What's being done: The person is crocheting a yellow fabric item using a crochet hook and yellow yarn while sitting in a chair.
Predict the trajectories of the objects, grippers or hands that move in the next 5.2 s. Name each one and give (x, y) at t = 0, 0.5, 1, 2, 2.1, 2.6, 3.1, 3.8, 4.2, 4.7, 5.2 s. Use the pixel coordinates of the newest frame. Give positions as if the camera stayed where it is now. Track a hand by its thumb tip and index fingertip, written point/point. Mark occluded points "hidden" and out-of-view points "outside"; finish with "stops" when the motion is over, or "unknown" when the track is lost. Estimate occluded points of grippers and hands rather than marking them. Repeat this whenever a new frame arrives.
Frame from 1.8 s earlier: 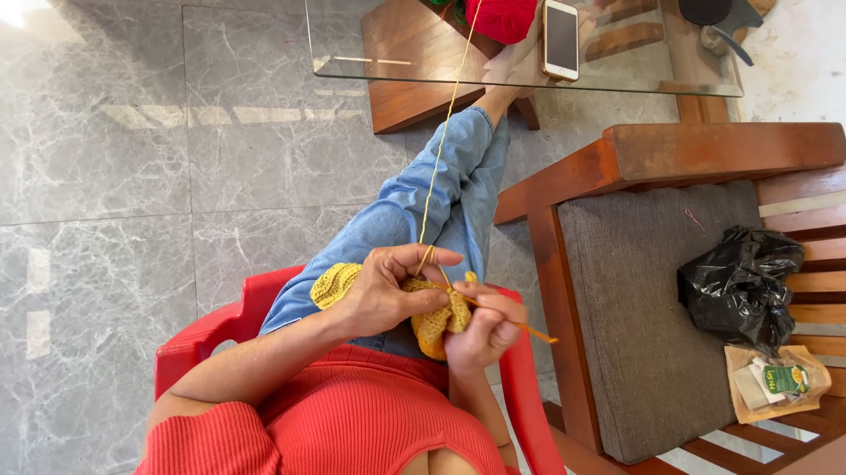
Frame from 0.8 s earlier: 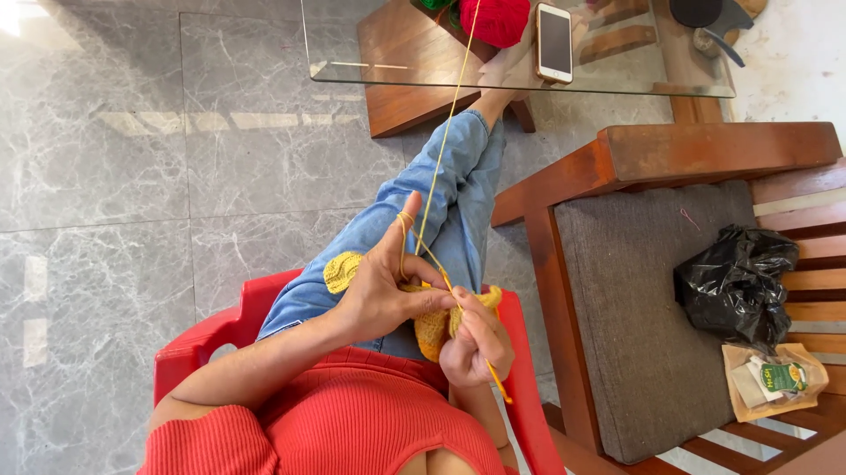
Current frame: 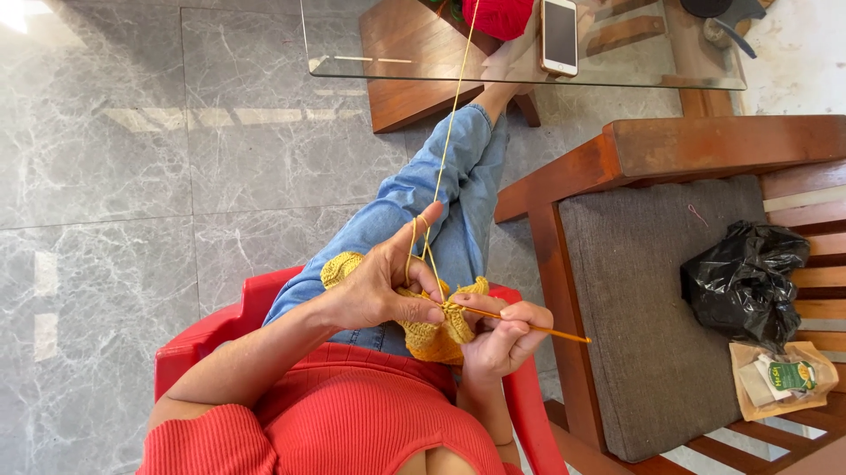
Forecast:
orange crochet hook: (516, 322) (508, 315) (459, 306) (509, 324) (505, 320) (486, 309) (488, 312) (504, 310) (493, 331) (468, 317) (508, 321)
yellow yarn strand: (447, 145) (445, 146) (446, 145) (439, 150) (439, 150) (433, 147) (451, 144) (420, 149) (418, 149) (446, 143) (425, 145)
left hand: (443, 332)/(439, 205) (442, 322)/(459, 226) (449, 309)/(421, 200) (435, 325)/(460, 241) (430, 328)/(469, 244) (447, 318)/(452, 223) (446, 314)/(460, 243) (432, 308)/(450, 251) (431, 303)/(451, 270) (449, 302)/(451, 232) (437, 295)/(451, 256)
right hand: (531, 329)/(514, 319) (524, 318)/(505, 315) (449, 309)/(454, 301) (519, 326)/(502, 318) (518, 323)/(501, 317) (483, 307)/(473, 298) (493, 324)/(489, 307) (516, 312)/(502, 306) (481, 325)/(476, 316) (456, 316)/(463, 303) (519, 316)/(506, 317)

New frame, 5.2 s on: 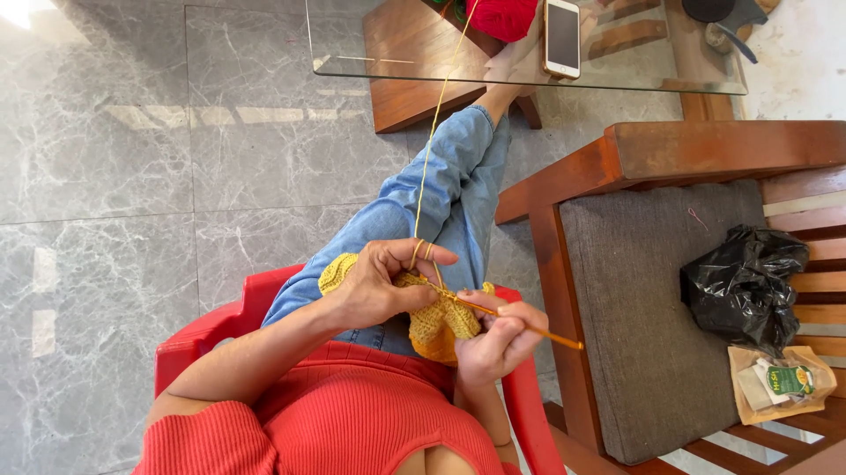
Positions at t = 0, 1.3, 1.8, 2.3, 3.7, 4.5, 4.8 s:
orange crochet hook: (510, 321) (469, 311) (505, 334) (476, 313) (485, 310) (504, 286) (500, 288)
yellow yarn strand: (430, 145) (447, 144) (441, 147) (448, 148) (444, 151) (442, 147) (432, 147)
left hand: (439, 295)/(454, 256) (451, 314)/(435, 205) (436, 299)/(455, 231) (455, 316)/(452, 229) (455, 309)/(466, 244) (450, 295)/(460, 229) (436, 295)/(455, 237)
right hand: (521, 316)/(508, 317) (458, 309)/(459, 298) (512, 334)/(499, 325) (458, 299)/(467, 298) (494, 310)/(483, 304) (524, 293)/(508, 282) (527, 289)/(507, 285)

